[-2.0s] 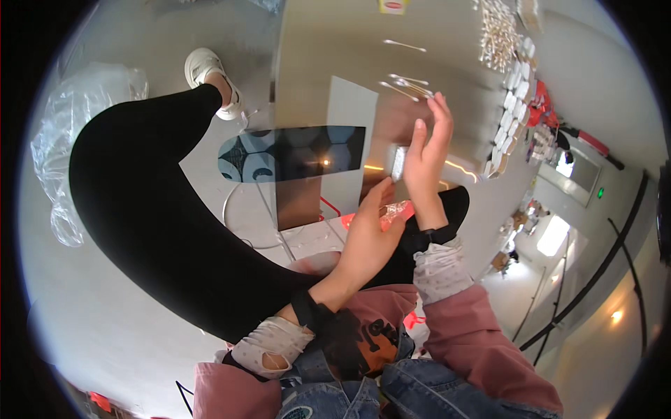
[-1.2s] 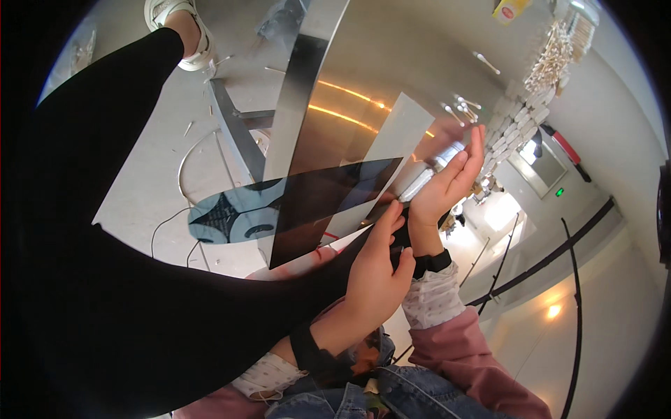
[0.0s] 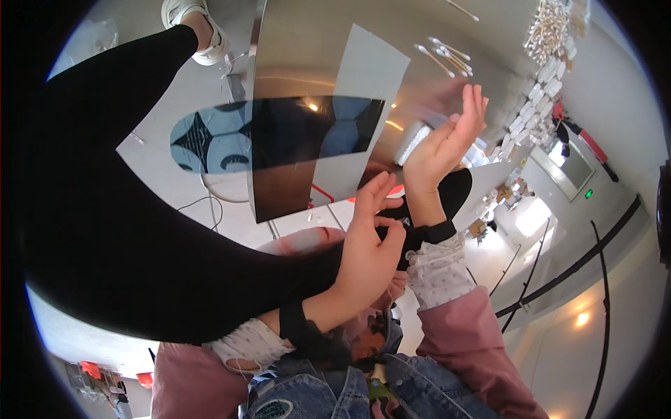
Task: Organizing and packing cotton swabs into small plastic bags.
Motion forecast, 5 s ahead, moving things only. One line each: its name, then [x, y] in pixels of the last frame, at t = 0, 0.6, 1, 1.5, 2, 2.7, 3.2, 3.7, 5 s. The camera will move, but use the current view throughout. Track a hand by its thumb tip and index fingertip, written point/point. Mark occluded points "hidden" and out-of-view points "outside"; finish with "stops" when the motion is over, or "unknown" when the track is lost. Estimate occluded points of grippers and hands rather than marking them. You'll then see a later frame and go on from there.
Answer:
clear bag of cotton swabs with yellow label: [415, 144] [415, 144] [415, 144] [415, 144] [415, 144] [415, 144] [415, 144] [412, 161] [424, 180]
left hand: [399, 225]/[385, 174] [394, 209]/[396, 182] [388, 208]/[391, 179] [380, 204]/[386, 182] [371, 198]/[400, 160] [373, 168]/[433, 122] [361, 156]/[429, 124] [383, 176]/[448, 131] [409, 173]/[413, 160]
right hand: [453, 114]/[466, 85] [450, 100]/[478, 82] [449, 99]/[473, 82] [442, 106]/[461, 84] [501, 157]/[508, 140] [464, 186]/[463, 168] [453, 169]/[449, 150] [418, 164]/[420, 159] [434, 185]/[431, 173]

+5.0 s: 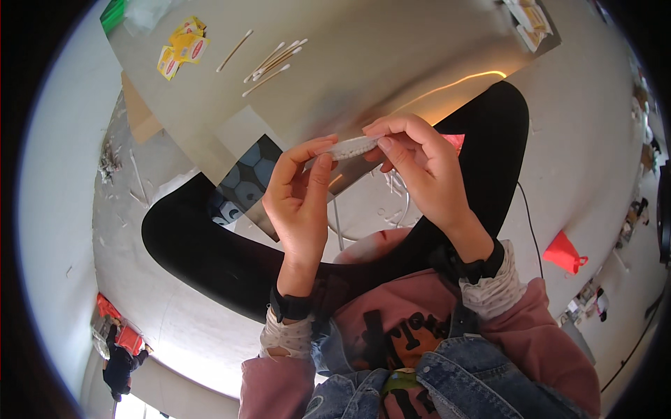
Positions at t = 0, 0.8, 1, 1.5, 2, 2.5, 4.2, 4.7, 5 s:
clear bag of cotton swabs with yellow label: [352, 148] [361, 163] [361, 158] [356, 150] [349, 154] [350, 154] [349, 164] [350, 175] [343, 165]
left hand: [326, 156]/[325, 143] [351, 175]/[346, 163] [354, 176]/[351, 169] [345, 163]/[343, 157] [355, 182]/[355, 167] [358, 190]/[357, 174] [347, 224]/[347, 204] [334, 229]/[339, 205] [340, 194]/[330, 186]
right hand: [382, 141]/[371, 133] [379, 164]/[376, 150] [373, 168]/[370, 160] [367, 155]/[366, 152] [369, 170]/[369, 167] [377, 175]/[371, 167] [388, 190]/[384, 185] [383, 195]/[379, 190] [371, 174]/[367, 169]

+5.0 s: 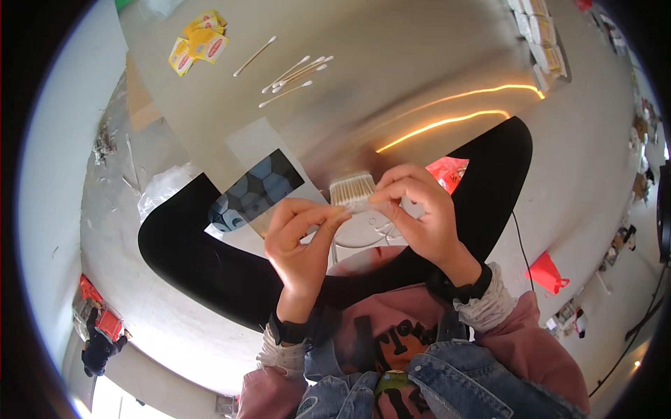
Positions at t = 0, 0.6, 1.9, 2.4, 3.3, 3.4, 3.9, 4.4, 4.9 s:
clear bag of cotton swabs with yellow label: [353, 192] [399, 301] [416, 314] [424, 355] [428, 350] [421, 345] [460, 331] [401, 366] [412, 367]
left hand: [346, 218]/[338, 209] [401, 306]/[398, 303] [398, 398]/[363, 387] [432, 365]/[428, 369] [435, 359]/[427, 362] [433, 357]/[420, 358] [437, 363]/[432, 348] [401, 379]/[418, 386] [415, 381]/[432, 387]
right hand: [379, 202]/[376, 198] [424, 302]/[424, 295] [455, 317]/[465, 318] [442, 318]/[430, 303] [436, 321]/[426, 302] [432, 316]/[423, 299] [462, 308]/[431, 291] [406, 329]/[378, 321] [410, 330]/[385, 322]

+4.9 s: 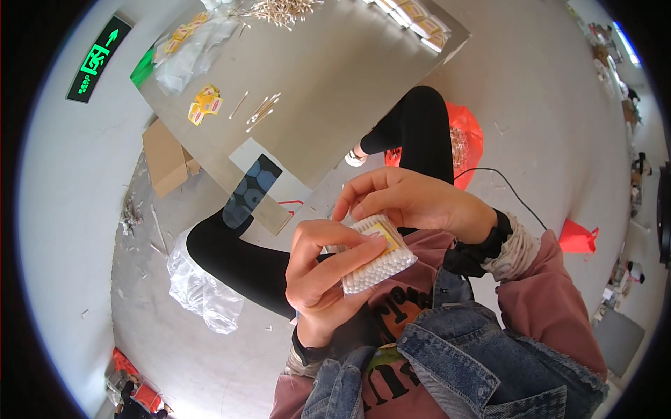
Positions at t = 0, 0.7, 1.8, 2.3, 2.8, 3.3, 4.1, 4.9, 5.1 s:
clear bag of cotton swabs with yellow label: [374, 252] [366, 240] [258, 302] [266, 298] [271, 289] [286, 289] [291, 287] [292, 286] [291, 280]
left hand: [389, 275]/[379, 240] [370, 270]/[372, 235] [276, 309]/[250, 296] [280, 309]/[256, 293] [281, 294]/[256, 273] [289, 283]/[269, 264] [291, 281]/[275, 262] [296, 282]/[279, 262] [295, 276]/[275, 254]
right hand: [357, 214]/[339, 220] [361, 183]/[341, 198] [272, 315]/[239, 306] [284, 304]/[248, 307] [290, 297]/[254, 298] [292, 296]/[250, 293] [292, 297]/[259, 290] [295, 299]/[259, 289] [297, 289]/[260, 284]

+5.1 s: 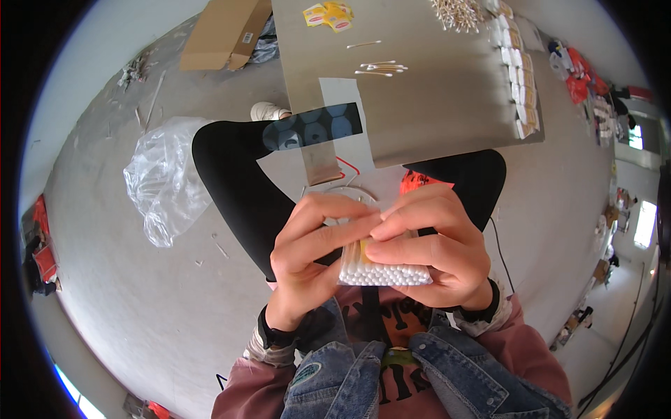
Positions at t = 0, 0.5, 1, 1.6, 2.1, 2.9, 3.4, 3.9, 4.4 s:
clear bag of cotton swabs with yellow label: [382, 257] [415, 220] [406, 225] [395, 206] [410, 256] [414, 268] [421, 209] [418, 125] [413, 125]
left hand: [366, 251]/[374, 218] [402, 203]/[418, 165] [396, 192]/[427, 190] [396, 194]/[409, 193] [404, 220]/[413, 224] [408, 238]/[418, 239] [388, 186]/[404, 187] [403, 132]/[405, 124] [404, 133]/[406, 125]
right hand: [376, 269]/[372, 248] [394, 235]/[414, 223] [383, 227]/[411, 218] [392, 281]/[434, 154] [405, 275]/[408, 247] [387, 294]/[389, 269] [411, 220]/[420, 180] [430, 145]/[441, 129] [418, 131]/[419, 130]

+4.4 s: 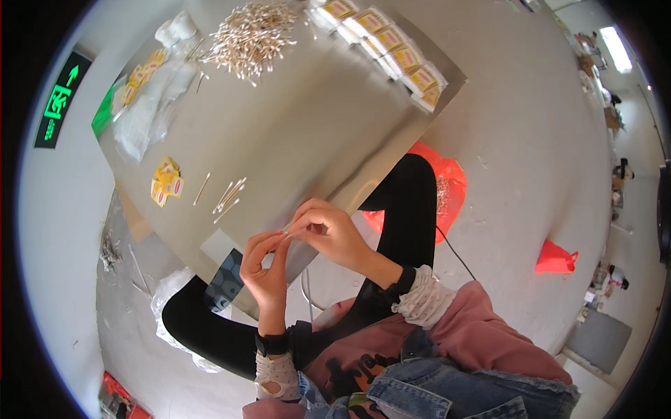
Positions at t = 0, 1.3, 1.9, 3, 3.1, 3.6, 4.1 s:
clear bag of cotton swabs with yellow label: [287, 230] [286, 242] [283, 238] [431, 101] [431, 79] [405, 56] [407, 55]
left hand: [287, 241]/[282, 236] [274, 258]/[271, 253] [280, 251]/[274, 245] [274, 249]/[275, 248] [273, 251]/[273, 249] [272, 251]/[271, 250] [281, 249]/[279, 246]
right hand: [294, 233]/[294, 232] [292, 246]/[290, 245] [295, 240]/[294, 238] [454, 105]/[450, 107] [457, 81]/[453, 82] [421, 57]/[425, 53] [288, 102]/[276, 88]

